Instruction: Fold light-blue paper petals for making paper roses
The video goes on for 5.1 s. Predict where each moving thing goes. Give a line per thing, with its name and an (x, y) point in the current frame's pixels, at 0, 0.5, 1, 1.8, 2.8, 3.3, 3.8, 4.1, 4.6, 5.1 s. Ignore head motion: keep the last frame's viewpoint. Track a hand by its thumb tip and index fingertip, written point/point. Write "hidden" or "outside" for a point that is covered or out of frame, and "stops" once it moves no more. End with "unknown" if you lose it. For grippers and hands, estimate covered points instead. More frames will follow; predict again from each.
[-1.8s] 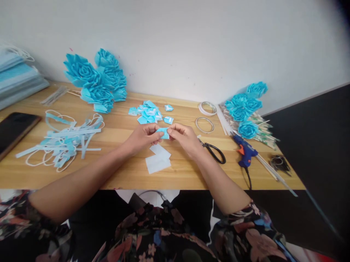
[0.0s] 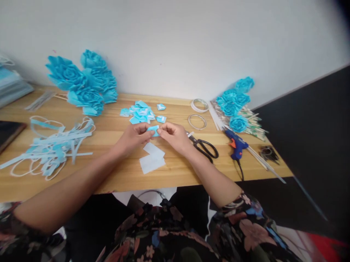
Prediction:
right hand: (157, 131)/(160, 135) (202, 128)/(198, 129) (195, 132)/(193, 134) (163, 131)/(159, 133) (160, 136)/(154, 136) (161, 136)/(154, 135) (164, 130)/(158, 131) (163, 132)/(157, 132) (161, 134)/(155, 133) (162, 135)/(154, 133)

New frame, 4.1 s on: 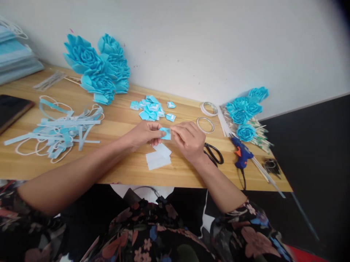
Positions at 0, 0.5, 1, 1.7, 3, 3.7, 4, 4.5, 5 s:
folded light-blue paper petal: (166, 134) (164, 132) (164, 131) (167, 135) (169, 127) (167, 132) (168, 130) (170, 132) (168, 124)
left hand: (166, 134)/(162, 137) (166, 133)/(162, 135) (165, 130)/(162, 133) (169, 129)/(161, 137) (168, 129)/(161, 133) (169, 130)/(164, 134) (168, 133)/(161, 136) (169, 134)/(161, 138) (166, 125)/(161, 130)
right hand: (175, 131)/(169, 130) (172, 132)/(166, 131) (173, 133)/(165, 131) (167, 134)/(166, 122) (173, 129)/(170, 119) (171, 130)/(169, 119) (174, 127)/(171, 119) (176, 125)/(171, 119) (172, 129)/(170, 119)

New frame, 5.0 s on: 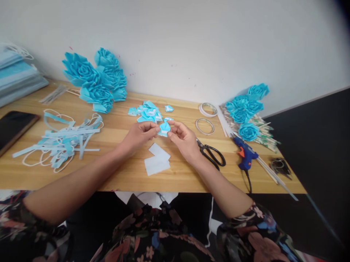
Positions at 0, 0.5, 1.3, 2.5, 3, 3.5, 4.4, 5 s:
folded light-blue paper petal: (165, 129) (164, 128) (164, 129) (136, 104) (132, 113) stops
white and light-blue paper rectangle: (160, 152) (160, 152) (160, 152) (160, 152) (160, 152) (160, 152) (163, 152) (159, 125)
left hand: (162, 130)/(157, 134) (161, 130)/(156, 133) (160, 133)/(156, 136) (131, 110)/(131, 111) (127, 112)/(123, 118) (145, 123)/(141, 126) (165, 145)/(168, 141) (156, 124)/(153, 124)
right hand: (168, 133)/(166, 123) (169, 132)/(167, 123) (170, 131)/(168, 122) (169, 226)/(147, 218) unknown

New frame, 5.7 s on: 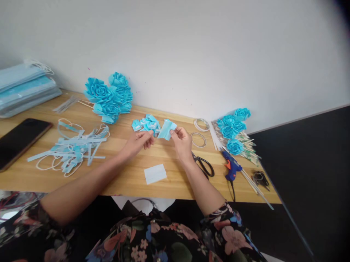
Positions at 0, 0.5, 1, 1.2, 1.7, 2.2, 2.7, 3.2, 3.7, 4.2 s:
white and light-blue paper rectangle: (167, 130) (157, 136) (152, 136) (151, 137) (152, 137) (154, 137) (154, 136) (157, 135) stops
left hand: (155, 131)/(154, 142) (154, 131)/(161, 135) (152, 133)/(157, 130) (154, 135)/(157, 133) (156, 139)/(157, 134) (157, 140)/(158, 134) (158, 140)/(157, 132) (158, 140)/(158, 133) (157, 138)/(152, 143) (157, 139)/(152, 143)
right hand: (171, 131)/(172, 134) (159, 143)/(153, 141) (166, 138)/(162, 130) (161, 141)/(158, 139) (159, 141)/(159, 141) (160, 140)/(161, 141) (161, 140)/(161, 136) (163, 138)/(163, 142) stops

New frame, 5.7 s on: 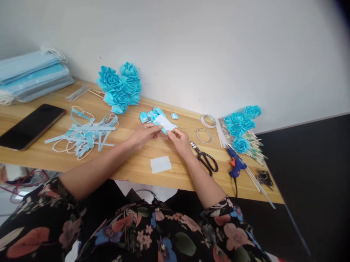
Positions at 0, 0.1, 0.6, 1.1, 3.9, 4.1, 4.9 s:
right hand: (167, 132)/(169, 139) (166, 132)/(167, 139) (166, 133)/(167, 139) (169, 131)/(168, 132) (103, 114)/(103, 117) (139, 104)/(136, 103) (166, 131)/(163, 132)

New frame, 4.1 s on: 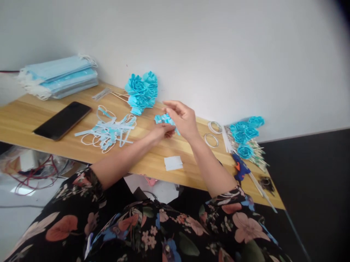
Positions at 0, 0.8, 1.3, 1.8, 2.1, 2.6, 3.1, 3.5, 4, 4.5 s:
left hand: (177, 126)/(174, 131) (178, 128)/(175, 130) (179, 129)/(176, 133) stops
right hand: (168, 108)/(163, 106) (181, 133)/(179, 134) (181, 134)/(180, 135) (184, 131)/(184, 132) (185, 131)/(184, 129) (185, 131)/(184, 125) (184, 132)/(184, 130) (184, 132)/(184, 133) (185, 132)/(185, 129) (183, 134)/(182, 125)

